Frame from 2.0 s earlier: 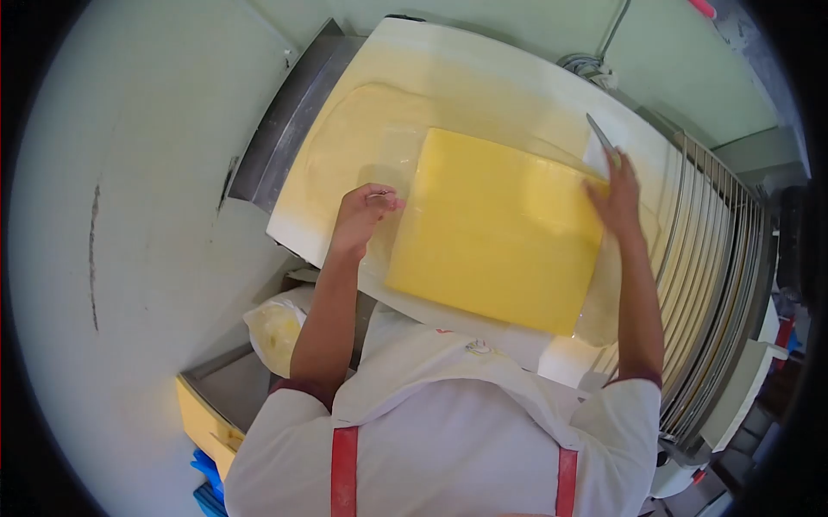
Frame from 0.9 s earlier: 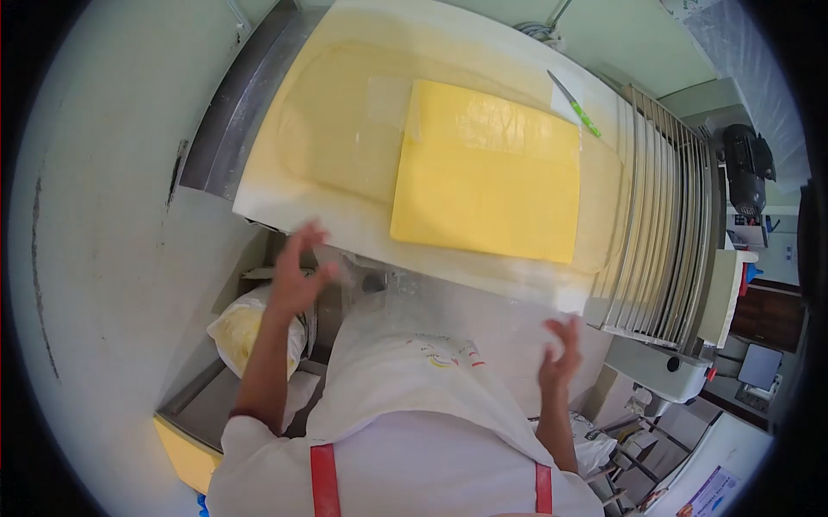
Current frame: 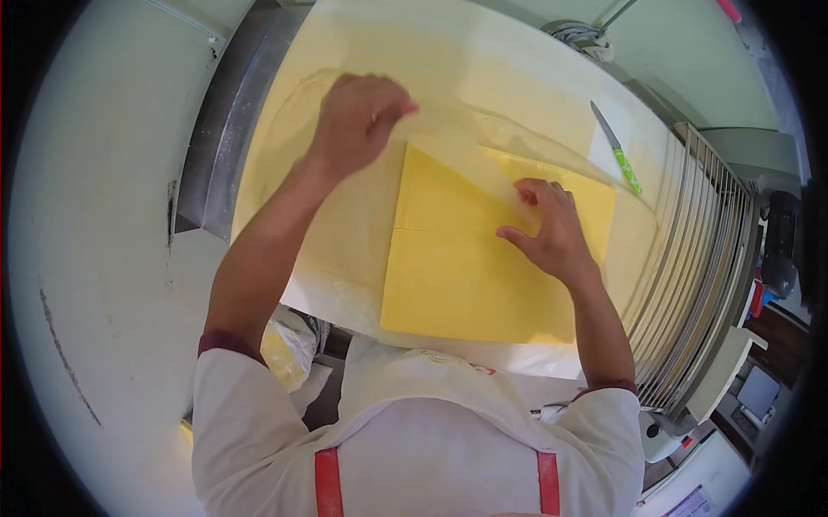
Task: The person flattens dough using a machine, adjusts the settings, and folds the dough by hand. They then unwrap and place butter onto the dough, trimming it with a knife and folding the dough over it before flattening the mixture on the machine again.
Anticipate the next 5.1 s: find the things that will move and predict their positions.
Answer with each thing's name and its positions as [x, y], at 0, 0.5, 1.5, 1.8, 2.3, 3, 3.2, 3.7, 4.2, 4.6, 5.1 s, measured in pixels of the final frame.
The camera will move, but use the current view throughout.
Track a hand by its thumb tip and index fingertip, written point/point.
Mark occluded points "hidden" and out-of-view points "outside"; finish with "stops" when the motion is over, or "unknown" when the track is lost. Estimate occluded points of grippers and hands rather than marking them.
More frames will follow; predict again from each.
yellow butter slab: [492, 248] [492, 248] [501, 249] [636, 329] [500, 209] [490, 239] [489, 237] [490, 234] [509, 236] stops
clear plastic butter wrapper: [472, 174] [509, 175] [475, 250] [634, 371] [546, 221] [507, 265] [507, 262] [504, 252] [504, 247] [495, 243] [539, 259]
left hand: [398, 113]/[405, 109] [354, 71]/[373, 75] [388, 232]/[388, 251] unknown
right hand: [512, 229]/[523, 188] [591, 108]/[591, 110] [482, 266]/[521, 229] unknown

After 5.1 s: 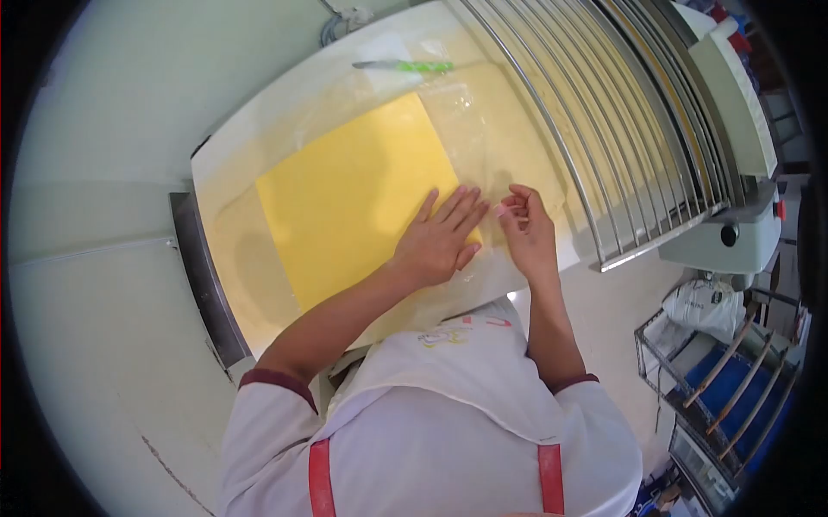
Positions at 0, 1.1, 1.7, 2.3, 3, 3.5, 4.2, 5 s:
clear plastic butter wrapper: [382, 200] [405, 168] [263, 257] [315, 436] [340, 431] hidden hidden hidden
left hand: [469, 240]/[478, 200] [450, 52]/[424, 61] [177, 175]/[181, 183] [241, 462]/[240, 459] [359, 428]/[345, 425] [373, 401]/[362, 396] [214, 345]/[205, 334] [372, 120]/[366, 102]
right hand: [497, 207]/[512, 192] [416, 246]/[423, 247] [267, 359]/[269, 352] outside [298, 407]/[300, 401] [354, 379]/[351, 374] [404, 298]/[400, 280] [380, 112]/[367, 90]

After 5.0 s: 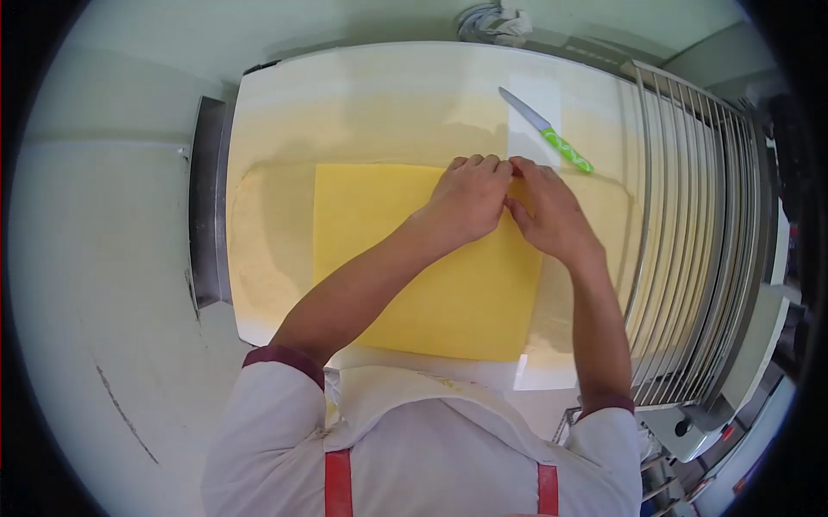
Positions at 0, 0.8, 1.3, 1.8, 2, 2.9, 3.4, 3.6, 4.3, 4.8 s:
yellow butter slab: [433, 278] [431, 266] [418, 251] [388, 249] stops
pale dough sheet: [282, 239] [282, 239] [282, 239] [555, 284] [561, 276] [485, 249] [482, 276] [488, 270] [484, 254] [478, 260]
left hand: [502, 200]/[506, 171] [433, 199]/[424, 186] [444, 190]/[434, 183] [618, 223]/[631, 191] [635, 218]/[627, 184] [428, 178]/[450, 165] [396, 259]/[380, 210] [410, 267]/[391, 216] [435, 160]/[429, 164] [471, 162]/[467, 160]
right hand: [517, 202]/[519, 166] [527, 280]/[529, 256] [530, 262]/[532, 248] [583, 354]/[607, 348] [589, 344]/[599, 334] [450, 382]/[458, 355] [441, 188]/[447, 170] [415, 168]/[431, 161] [458, 150]/[454, 147] [487, 159]/[497, 163]

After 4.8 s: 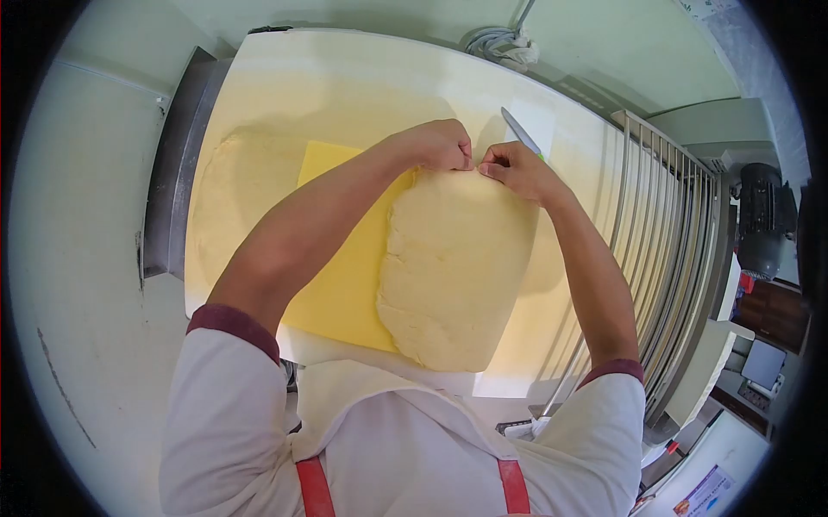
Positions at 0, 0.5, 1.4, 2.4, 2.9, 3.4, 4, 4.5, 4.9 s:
pale dough sheet: [446, 265] [450, 266] [443, 268] [436, 279] [435, 281] [435, 292] [436, 301] [440, 300] [443, 303]
left hand: [467, 169]/[461, 167] [487, 174]/[483, 170] [551, 195]/[547, 192] [386, 356]/[386, 353] [375, 350]/[381, 350] [372, 354]/[375, 355] [399, 364]/[400, 356] [419, 372]/[421, 363] [434, 370]/[437, 366]
right hand: [482, 170]/[488, 175] [506, 179]/[509, 188] [513, 350]/[527, 335] [414, 356]/[422, 324] [404, 376]/[414, 357] [386, 360]/[382, 360] [424, 371]/[418, 374] [448, 367]/[437, 372] [462, 368]/[453, 372]

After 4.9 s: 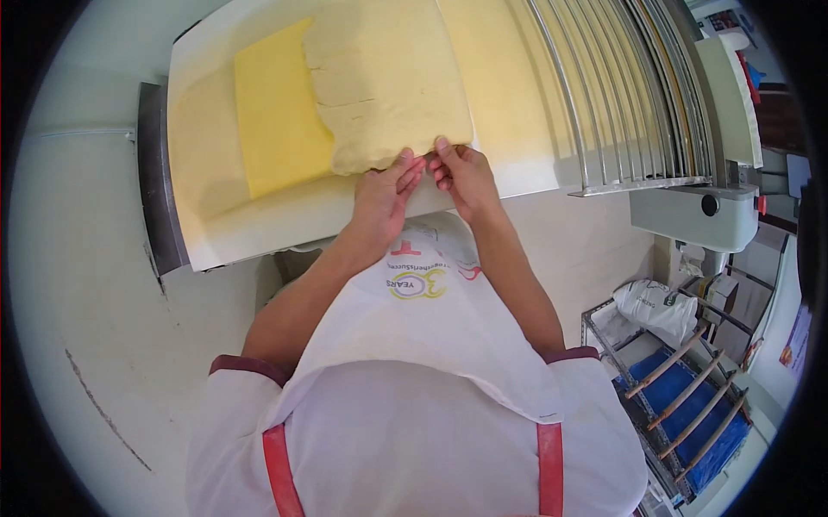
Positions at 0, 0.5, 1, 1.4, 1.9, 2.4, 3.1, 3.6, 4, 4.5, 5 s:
pale dough sheet: [382, 88] [380, 86] [365, 81] [365, 81] [233, 146] [213, 126] [313, 90] [322, 86] [331, 101] [338, 101] [330, 104]
left hand: [406, 150]/[412, 153] [428, 150]/[427, 148] [429, 152]/[414, 128] [291, 151]/[260, 125] [187, 181]/[189, 188] [188, 173]/[175, 169] [248, 39]/[243, 20] [279, 24]/[283, 14] [290, 16]/[293, 15] [286, 19]/[289, 26] [268, 32]/[265, 42]
right hand: [439, 142]/[436, 155] [453, 144]/[449, 157] [475, 143]/[477, 148] [345, 9]/[349, 1] [180, 117]/[183, 98] [189, 45]/[177, 53] [270, 38]/[274, 19] [292, 18]/[296, 7] [300, 13]/[311, 10] [305, 14]/[319, 17] outside

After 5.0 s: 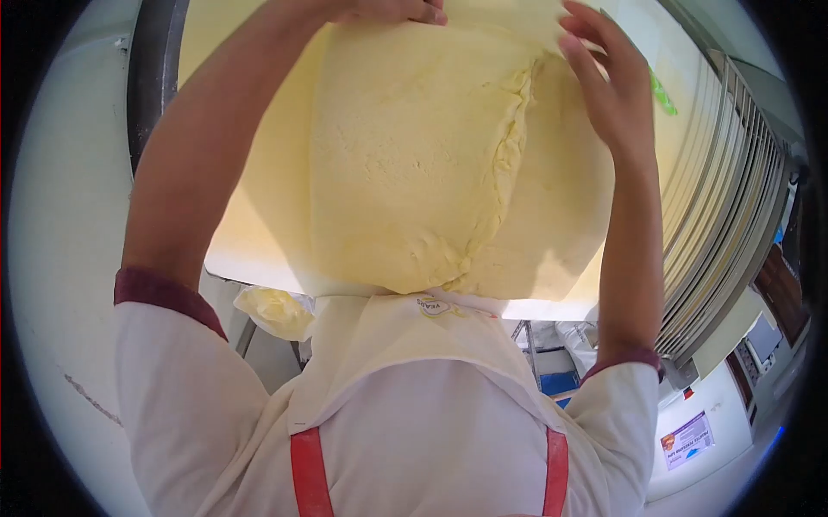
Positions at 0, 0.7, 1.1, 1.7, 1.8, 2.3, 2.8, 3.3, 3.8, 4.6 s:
pale dough sheet: [459, 168] [468, 159] [472, 160] [487, 154] [489, 156] [499, 169] [504, 185] [497, 204] [500, 210] [479, 189]
left hand: [439, 20]/[416, 23] [382, 8]/[366, 17] outside [545, 68]/[531, 42] [533, 82]/[526, 49] [566, 101]/[561, 49] [561, 146]/[585, 92] [546, 201]/[587, 159] [515, 251]/[561, 212] [396, 264]/[410, 219]
right hand: [565, 42]/[566, 18] [554, 240]/[556, 227] [484, 194]/[552, 133] [479, 220]/[539, 161] [471, 212]/[529, 155] [464, 241]/[508, 186] [452, 277]/[498, 236] [440, 308]/[468, 280] [407, 323]/[424, 303] [431, 310]/[444, 297]

